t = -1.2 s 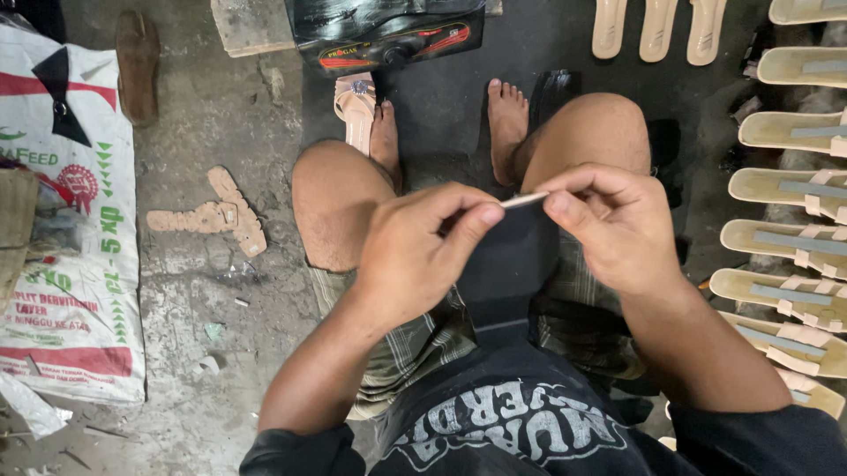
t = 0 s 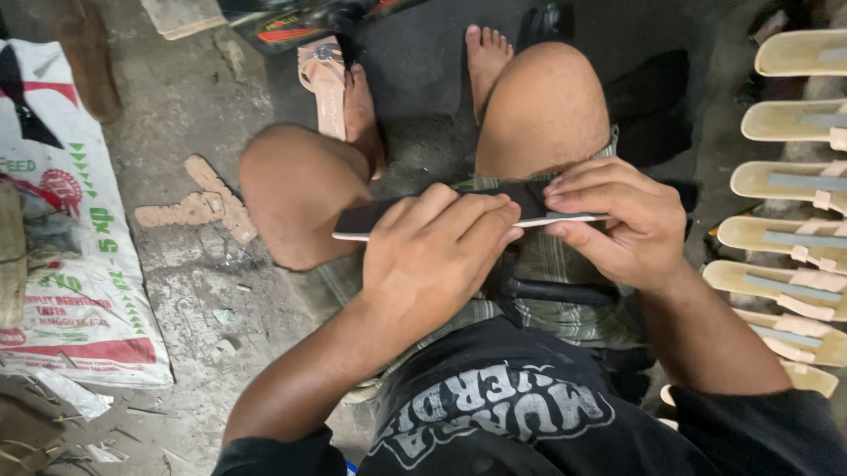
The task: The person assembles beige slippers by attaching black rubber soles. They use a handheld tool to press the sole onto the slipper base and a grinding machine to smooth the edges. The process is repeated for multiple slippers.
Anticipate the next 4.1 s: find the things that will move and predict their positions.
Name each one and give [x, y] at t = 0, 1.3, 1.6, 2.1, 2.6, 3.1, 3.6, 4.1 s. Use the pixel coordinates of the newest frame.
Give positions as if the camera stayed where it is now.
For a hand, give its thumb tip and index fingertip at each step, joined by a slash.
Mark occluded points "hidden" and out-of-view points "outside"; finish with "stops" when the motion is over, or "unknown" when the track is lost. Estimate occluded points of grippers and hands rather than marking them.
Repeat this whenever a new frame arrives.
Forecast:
beige slipper with rhinestone buckle and black sole: [476, 218] [504, 202] [519, 198] [659, 236] [601, 293] [510, 262] [519, 233] [528, 218]
left hand: [510, 236]/[509, 212] [496, 223]/[492, 203] [496, 215]/[495, 196] [704, 394]/[727, 360] [600, 418]/[600, 383] [484, 386]/[455, 335] [482, 346]/[441, 303] [490, 298]/[462, 276]
right hand: [545, 228]/[556, 201] [616, 218]/[590, 200] [631, 208]/[605, 191] [762, 387]/[768, 320] [670, 427]/[660, 370] [518, 367]/[499, 309] [474, 326]/[457, 282] [489, 279]/[486, 253]

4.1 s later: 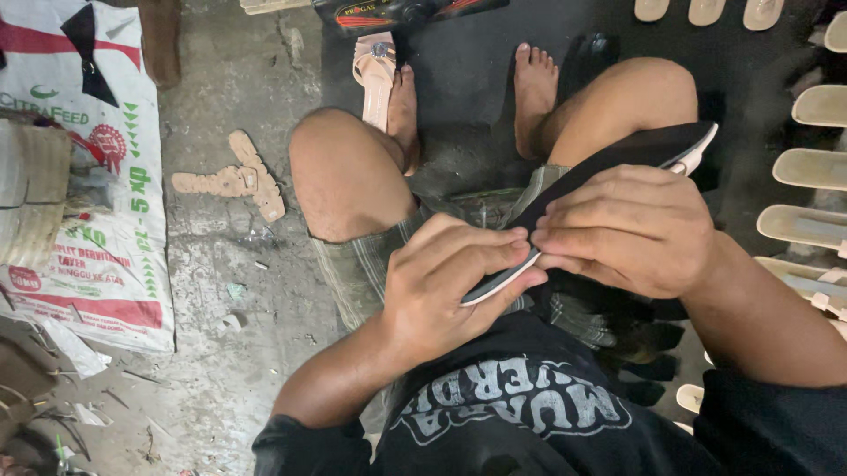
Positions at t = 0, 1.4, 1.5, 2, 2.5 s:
beige slipper with rhinestone buckle and black sole: [589, 205] [542, 119] [542, 119] [575, 199] [557, 168]
left hand: [539, 278]/[519, 251] [527, 144]/[523, 120] [531, 147]/[526, 121] [530, 204]/[532, 165] [517, 173]/[456, 56]
right hand: [540, 261]/[543, 234] [577, 144]/[562, 126] [583, 140]/[566, 126] [601, 177]/[601, 159] [611, 191]/[618, 166]

